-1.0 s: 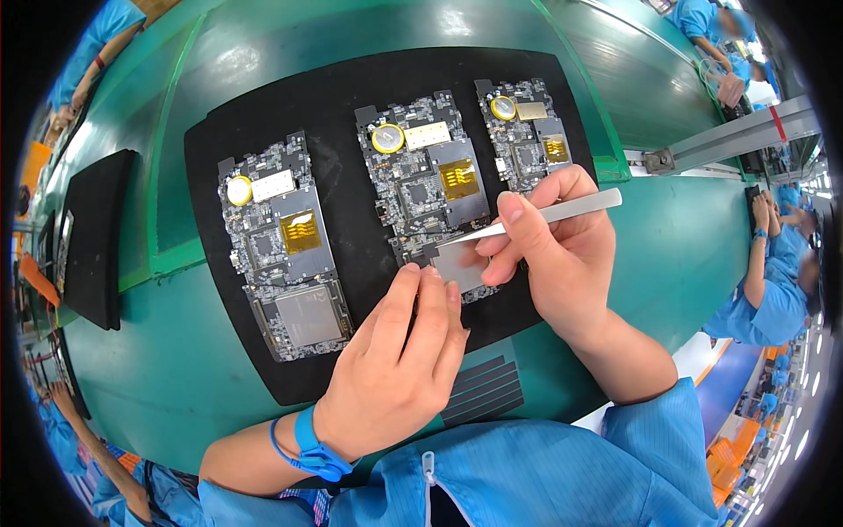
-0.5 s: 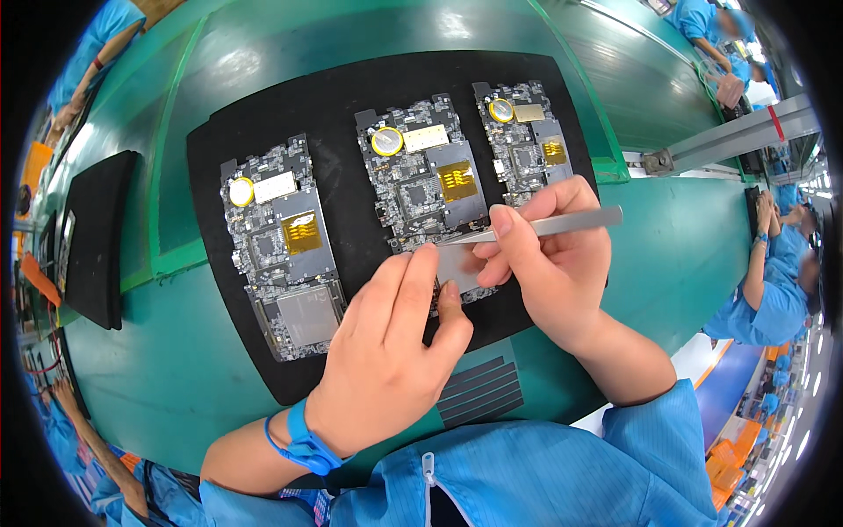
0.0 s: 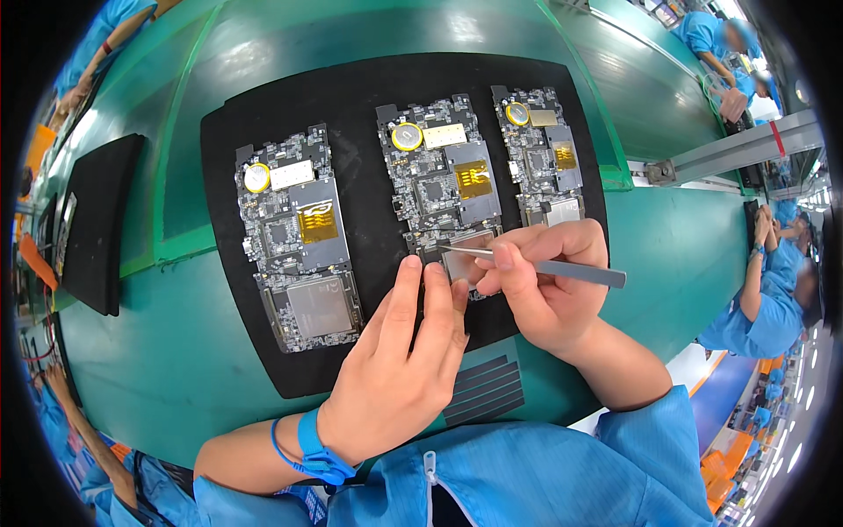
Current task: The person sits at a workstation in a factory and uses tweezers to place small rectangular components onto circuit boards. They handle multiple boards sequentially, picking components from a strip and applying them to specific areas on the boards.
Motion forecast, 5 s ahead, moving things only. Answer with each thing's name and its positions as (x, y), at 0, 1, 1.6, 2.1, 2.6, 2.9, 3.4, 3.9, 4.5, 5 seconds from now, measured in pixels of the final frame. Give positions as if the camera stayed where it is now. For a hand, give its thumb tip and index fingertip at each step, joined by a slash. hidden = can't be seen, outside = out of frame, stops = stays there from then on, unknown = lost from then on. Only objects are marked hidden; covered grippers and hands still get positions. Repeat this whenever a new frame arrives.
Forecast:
silver metal tweezers: (532, 263) (565, 350) (574, 344) (413, 271) (415, 259) (415, 259) (414, 256) (414, 254) (417, 313) (418, 333)
small black rectangular pad: hidden (499, 358) (504, 365) (322, 296) (336, 292) (338, 290) hidden hidden (345, 284) (345, 284)
left hand: (445, 341)/(453, 288) (469, 411)/(480, 381) (461, 412)/(479, 382) (381, 376)/(355, 323) (391, 369)/(359, 328) (390, 368)/(360, 328) (387, 369)/(361, 331) (366, 357)/(355, 336) (392, 366)/(364, 319) (386, 365)/(360, 321)
right hand: (490, 255)/(518, 250) (554, 341)/(569, 340) (577, 331)/(587, 328) (394, 250)/(421, 248) (396, 243)/(423, 243) (394, 242)/(422, 242) unknown

